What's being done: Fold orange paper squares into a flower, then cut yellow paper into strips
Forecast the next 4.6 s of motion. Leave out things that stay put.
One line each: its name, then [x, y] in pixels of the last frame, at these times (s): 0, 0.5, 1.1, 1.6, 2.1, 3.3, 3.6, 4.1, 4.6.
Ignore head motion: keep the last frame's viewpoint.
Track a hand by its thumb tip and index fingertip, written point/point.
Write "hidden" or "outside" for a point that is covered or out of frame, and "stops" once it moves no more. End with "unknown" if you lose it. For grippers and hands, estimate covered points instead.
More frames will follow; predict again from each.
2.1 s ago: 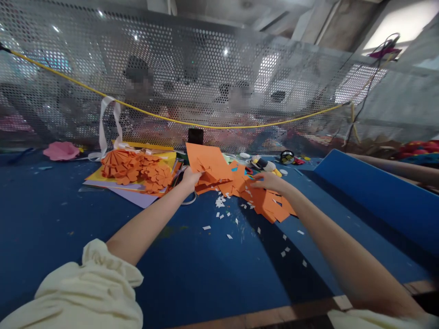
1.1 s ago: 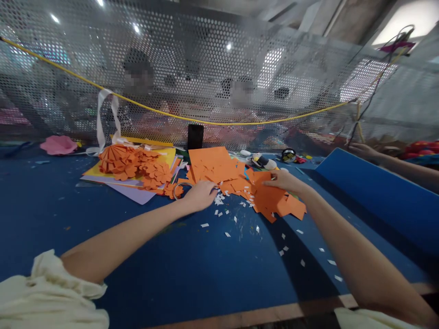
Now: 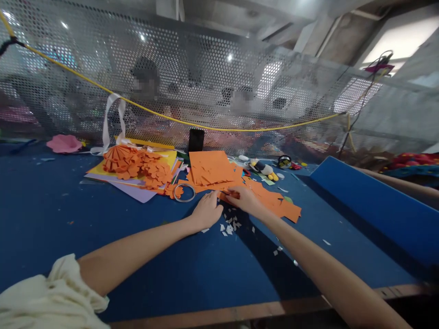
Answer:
small white paper scraps: [230, 225] [230, 225] [230, 225] [286, 262] hidden hidden hidden hidden hidden
long yellow paper strip: [150, 144] [150, 144] [150, 144] [150, 144] [150, 144] [150, 144] [150, 145] [166, 138] [197, 208]
left hand: [220, 206]/[219, 193] [201, 207]/[207, 197] [210, 221]/[210, 206] [280, 273]/[287, 253] outside [163, 181]/[166, 167] [164, 179]/[166, 167] [165, 144]/[167, 143] [201, 204]/[209, 190]
right hand: [229, 197]/[226, 196] [227, 187]/[224, 192] [264, 242]/[252, 253] [266, 201]/[257, 201] [267, 213]/[254, 210] [170, 152]/[172, 149] [159, 148]/[161, 144] [183, 161]/[182, 162] [205, 183]/[205, 186]

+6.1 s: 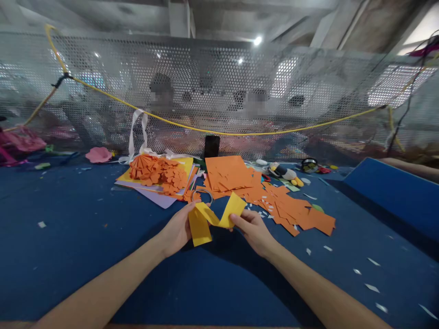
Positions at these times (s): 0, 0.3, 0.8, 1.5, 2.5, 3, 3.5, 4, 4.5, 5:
long yellow paper strip: [218, 222] [219, 218] [239, 196] [252, 177] stops
large yellow paper sheet: [159, 174] [159, 174] [159, 174] [159, 174] [159, 174] [162, 173] [185, 171] [197, 169] [219, 154] [229, 230]
left hand: [196, 204]/[205, 204] [205, 209]/[207, 207] [203, 217]/[202, 226] [181, 187]/[179, 171] [173, 179]/[177, 180] [173, 181]/[175, 180] [168, 182]/[169, 183] [170, 176]/[173, 168] [183, 193]/[180, 194] [178, 195]/[185, 191]
right hand: [229, 216]/[226, 221] [234, 212]/[231, 215] [261, 179]/[261, 184] [216, 184]/[225, 193] [178, 184]/[178, 178] [186, 178]/[184, 179] [210, 169]/[204, 171] [218, 160]/[213, 163] [251, 150]/[245, 150] [314, 257]/[313, 253]

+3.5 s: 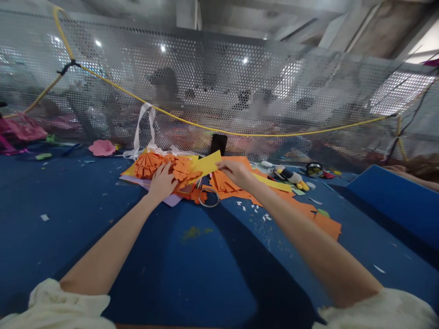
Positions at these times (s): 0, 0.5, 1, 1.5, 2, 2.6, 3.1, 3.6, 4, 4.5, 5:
large yellow paper sheet: [192, 170] [205, 169] [231, 156] [244, 235] [244, 268] [247, 258] [252, 259] [252, 263] [241, 244] [240, 235] [235, 231]
left hand: [175, 180]/[175, 181] [178, 175]/[181, 167] [191, 192]/[188, 193] [189, 195]/[194, 190] outside/[217, 290] [211, 236]/[205, 243] [225, 257]/[222, 247] [219, 258]/[214, 254] [208, 246]/[201, 250] [221, 250]/[232, 232] [236, 263]/[249, 248]
right hand: [220, 169]/[214, 171] [230, 161]/[225, 163] [268, 153]/[261, 153] [331, 266]/[331, 262] [320, 309]/[321, 312] [261, 262]/[257, 246] unknown

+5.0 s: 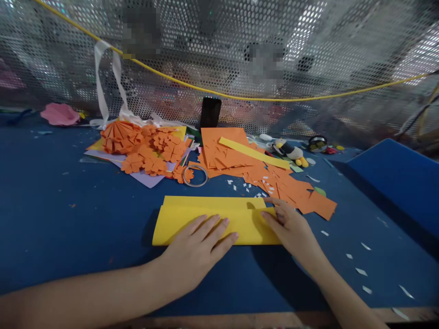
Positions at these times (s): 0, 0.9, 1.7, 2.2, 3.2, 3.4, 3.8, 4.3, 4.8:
left hand: [218, 251]/[234, 235] [222, 247]/[228, 214] [222, 243]/[225, 211] [222, 243]/[224, 210] [216, 244]/[227, 211] stops

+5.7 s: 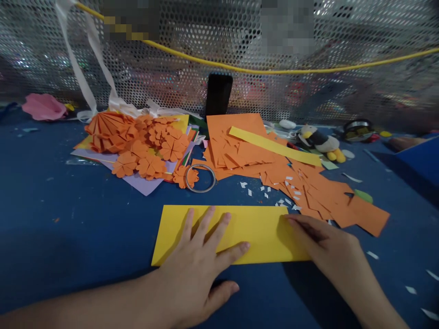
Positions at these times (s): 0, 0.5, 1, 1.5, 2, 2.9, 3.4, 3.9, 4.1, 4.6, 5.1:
large yellow paper sheet: [228, 235] [230, 236] [231, 250] [232, 254] [231, 259] [224, 251] [226, 243] [226, 244] [227, 243] [233, 249] [244, 255]
left hand: [231, 283]/[251, 245] [232, 289]/[262, 272] [232, 304]/[255, 275] [207, 311]/[234, 288] [164, 318]/[197, 290] [192, 269]/[186, 255] [228, 268]/[221, 211] [228, 269]/[224, 212] [228, 273]/[226, 214] [226, 267]/[225, 228] [166, 246]/[167, 207]
right hand: [294, 223]/[288, 221] [303, 226]/[295, 221] [268, 299]/[249, 283] [262, 314]/[245, 281] [293, 310]/[277, 294] [262, 263]/[253, 251] [228, 260]/[225, 213] [226, 260]/[230, 201] [225, 260]/[229, 197] [243, 257]/[245, 226] [316, 252]/[321, 250]

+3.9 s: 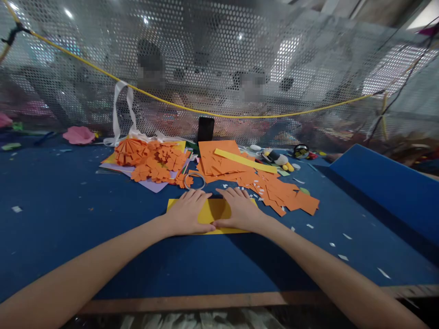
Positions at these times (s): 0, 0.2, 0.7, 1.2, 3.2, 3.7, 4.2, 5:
large yellow paper sheet: [213, 216] [214, 216] [217, 215] [222, 212] [231, 194] [211, 224] stops
left hand: [214, 228]/[211, 196] [214, 231]/[213, 198] [213, 225]/[212, 201] [179, 202]/[176, 190] [183, 201]/[183, 189] [194, 234]/[206, 212] [207, 251]/[216, 219] [166, 243]/[178, 226]
right hand: [213, 226]/[215, 191] [213, 226]/[214, 189] [224, 221]/[224, 203] [260, 207]/[267, 211] [290, 162]/[281, 159] [239, 188]/[236, 189] [231, 232]/[219, 224] [262, 218]/[253, 211]

